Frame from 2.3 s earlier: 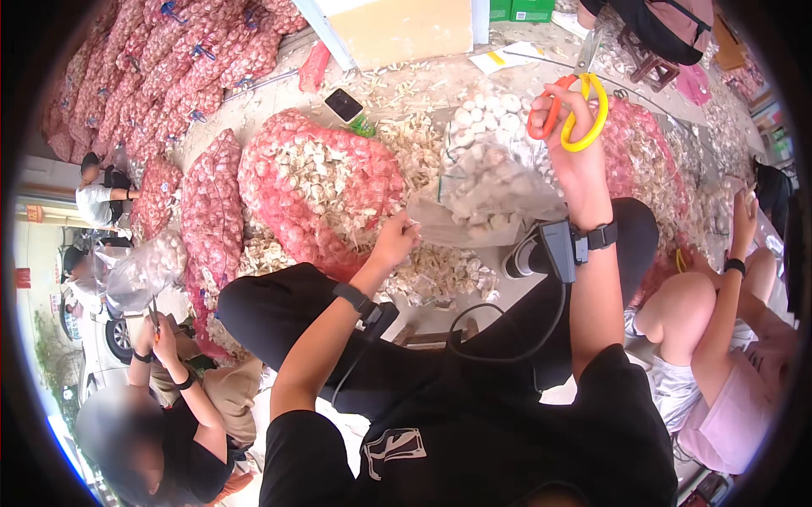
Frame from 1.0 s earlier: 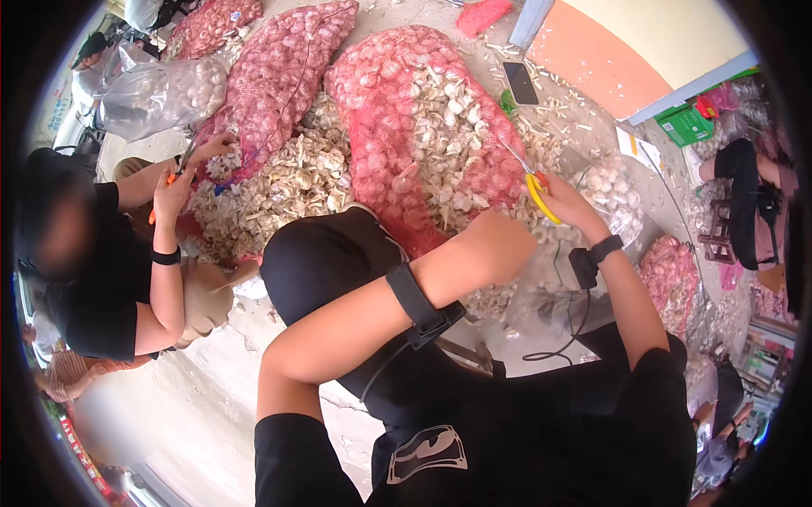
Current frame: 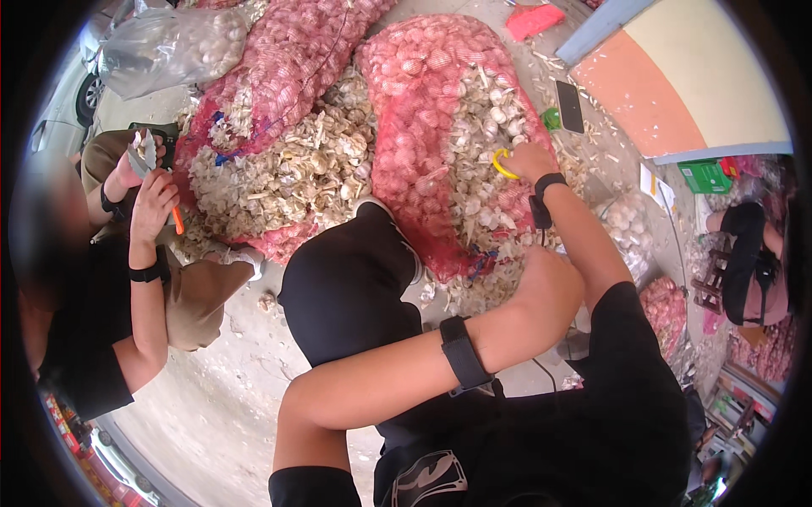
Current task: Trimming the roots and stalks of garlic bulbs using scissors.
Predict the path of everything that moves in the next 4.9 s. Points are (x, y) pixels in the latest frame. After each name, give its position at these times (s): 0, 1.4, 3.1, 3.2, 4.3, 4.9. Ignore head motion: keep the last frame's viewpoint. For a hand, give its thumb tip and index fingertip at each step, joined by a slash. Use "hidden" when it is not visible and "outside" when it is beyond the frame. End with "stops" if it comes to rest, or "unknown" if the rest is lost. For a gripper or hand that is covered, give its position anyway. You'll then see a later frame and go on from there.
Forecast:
yellow and orange scissors: (504, 162) (575, 306) (594, 302) (594, 302) (591, 300) (586, 294)
large purplish-white garlic bulb: hidden (568, 249) (566, 306) (566, 306) (563, 313) (560, 302)
left hand: (550, 301)/(557, 287) (569, 283)/(579, 220) (567, 303)/(585, 283) (568, 303)/(585, 285) (562, 309)/(570, 300) (561, 312)/(573, 291)
right hand: (505, 161)/(522, 161) (560, 326)/(577, 298) (578, 305)/(574, 292) (578, 306)/(574, 293) (581, 301)/(573, 288) (573, 303)/(568, 285)

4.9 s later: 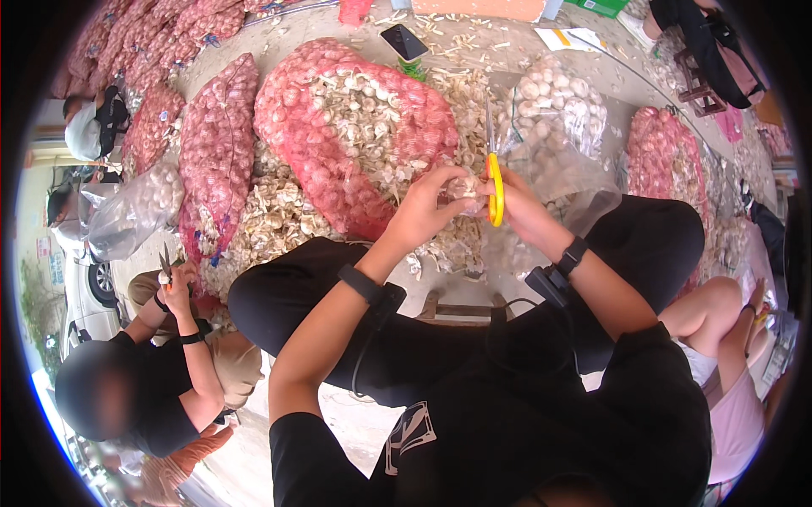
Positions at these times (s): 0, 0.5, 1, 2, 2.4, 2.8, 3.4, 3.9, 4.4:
yellow and orange scissors: (494, 169) (495, 167) (492, 168) (495, 166) (495, 165) (508, 146) (508, 157) (509, 155) (493, 169)
large purplish-white garlic bulb: (464, 193) (468, 194) (474, 198) (452, 177) (449, 173) (460, 177) (470, 181) (476, 175) (469, 189)
left hand: (464, 200)/(461, 175) (451, 206)/(469, 179) (450, 206)/(473, 183) (454, 186)/(443, 161) (442, 175)/(438, 158) (457, 185)/(453, 160) (463, 186)/(457, 164) (460, 189)/(462, 158) (450, 170)/(460, 173)
right hand: (477, 185)/(477, 174) (478, 184)/(478, 170) (475, 194)/(480, 176) (482, 196)/(481, 176) (487, 190)/(485, 173) (489, 165)/(497, 144) (485, 173)/(491, 154) (494, 177)/(498, 153) (480, 194)/(480, 164)

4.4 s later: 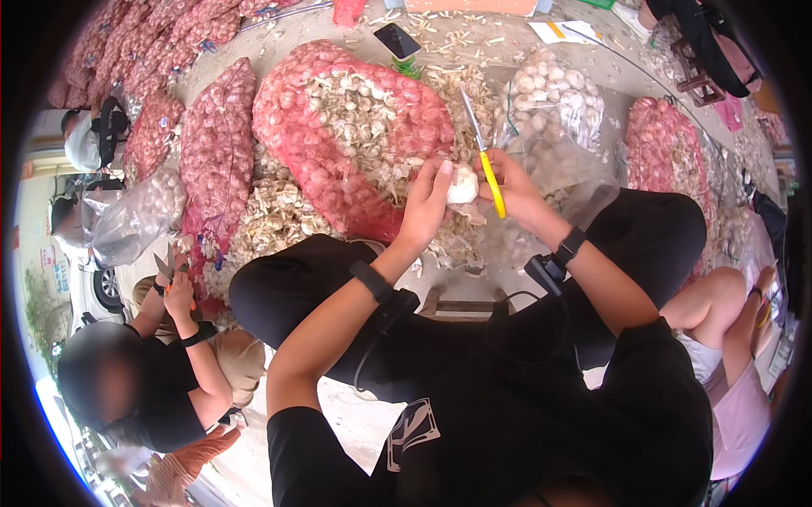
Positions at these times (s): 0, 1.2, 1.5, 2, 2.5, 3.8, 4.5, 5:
yellow and orange scissors: (486, 164) (494, 151) (494, 150) (493, 152) (497, 151) (508, 162) (497, 155) (500, 158)
large purplish-white garlic bulb: (462, 184) (459, 166) (459, 166) (461, 168) (473, 174) (493, 182) (477, 170) (484, 180)
left hand: (442, 166)/(452, 169) (441, 143)/(436, 155) (444, 141)/(441, 150) (437, 159)/(447, 139) (469, 148)/(474, 135) (489, 185)/(484, 153) (442, 140)/(434, 136) (483, 182)/(482, 159)
right hand: (474, 189)/(472, 159) (465, 189)/(470, 157) (469, 193)/(473, 151) (465, 183)/(467, 158) (473, 168)/(467, 150) (501, 158)/(483, 157) (491, 148)/(470, 152) (496, 156)/(472, 160)

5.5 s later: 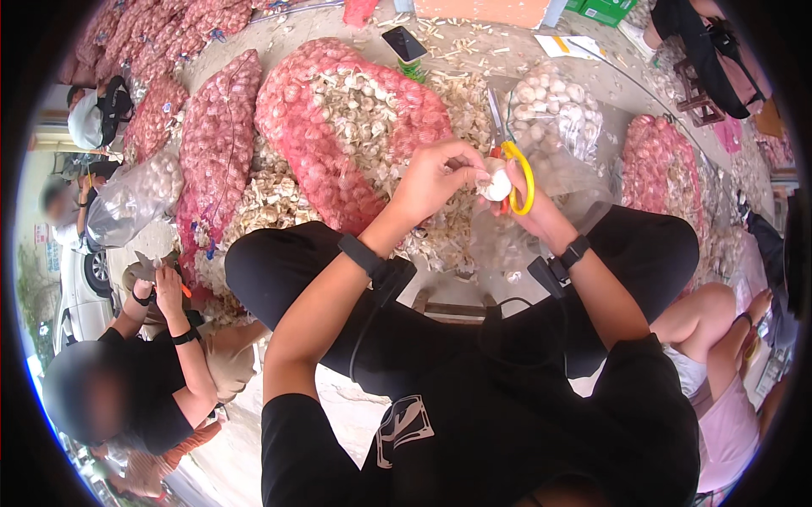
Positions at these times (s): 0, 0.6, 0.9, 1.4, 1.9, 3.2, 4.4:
yellow and orange scissors: (510, 160) (513, 161) (515, 159) (507, 153) (638, 109) (381, 138) (515, 174)
clear plastic bag of trimmed garlic: (558, 150) (558, 150) (558, 150) (558, 150) (560, 168) (532, 138) (532, 138)
large purplish-white garlic bulb: (494, 181) (497, 179) (497, 175) (466, 173) (486, 212) hidden hidden
left hand: (478, 177)/(476, 168) (481, 192)/(476, 183) (464, 165)/(462, 155) (479, 189)/(475, 161) (497, 218)/(493, 205) (461, 225)/(468, 220) (399, 149)/(399, 113)
right hand: (506, 161)/(485, 157) (515, 155)/(490, 156) (517, 149)/(487, 155) (495, 153)/(491, 155) (628, 99)/(612, 98) (370, 142)/(389, 129) (511, 200)/(511, 179)

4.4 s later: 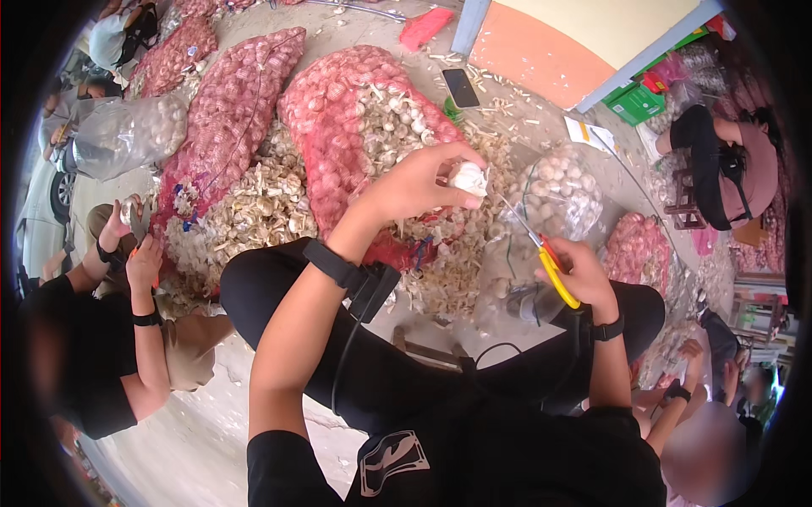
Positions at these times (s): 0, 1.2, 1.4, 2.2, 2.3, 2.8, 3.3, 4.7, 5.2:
yellow and orange scissors: (546, 255) (512, 252) (520, 253) (510, 254) (509, 255) (534, 250) (640, 255) (407, 168) (418, 164)
clear plastic bag of trimmed garlic: (554, 218) (554, 218) (554, 218) (554, 218) (554, 218) (554, 218) (549, 242) (546, 225) (546, 225)
small white garlic bulb: (468, 180) (484, 178) (487, 182) (490, 200) (492, 204) (485, 206) (467, 262) hidden hidden
left hand: (473, 207)/(481, 172) (489, 196)/(480, 167) (484, 185)/(482, 169) (491, 206)/(491, 191) (491, 210)/(493, 195) (482, 198)/(491, 191) (478, 264)/(480, 257) (468, 289)/(470, 287) (478, 288)/(481, 281)
right hand: (536, 276)/(541, 258) (495, 258)/(508, 261) (500, 263)/(511, 254) (502, 258)/(518, 251) (498, 260)/(513, 260) (517, 252)/(529, 258) (634, 245)/(618, 248) (405, 168)/(412, 159) (422, 165)/(425, 153)

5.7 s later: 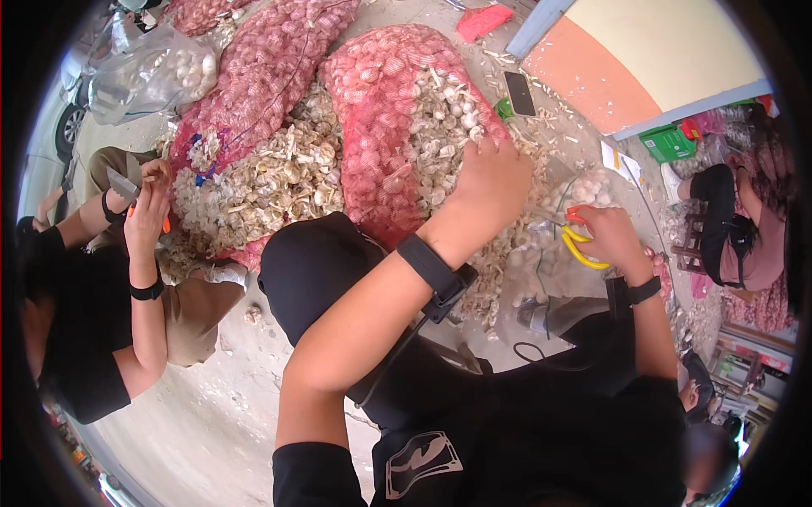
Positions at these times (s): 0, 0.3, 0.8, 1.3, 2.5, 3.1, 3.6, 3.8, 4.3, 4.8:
yellow and orange scissors: (574, 231) (604, 269) (562, 291) (547, 297) (578, 243) (581, 244) (578, 248) (584, 252) (578, 258) (571, 256)
small white garlic bulb: hidden (538, 221) (557, 231) (546, 247) (551, 238) (556, 237) (559, 241) (561, 244) (560, 245) (553, 250)
left hand: (519, 189)/(515, 173) (550, 230)/(551, 222) (560, 230)/(554, 221) (550, 248)/(546, 238) (557, 246)/(556, 230) (559, 246)/(563, 223) (560, 250)/(564, 223) (561, 245)/(567, 229) (564, 260)/(563, 233) (557, 265)/(561, 238)
right hand: (573, 238)/(574, 218) (599, 280)/(606, 259) (552, 298)/(557, 286) (539, 290)/(534, 307) (559, 247)/(564, 234) (570, 240)/(577, 233) (565, 246)/(571, 233) (571, 244)/(575, 234) (565, 256)/(582, 239) (566, 261)/(582, 247)

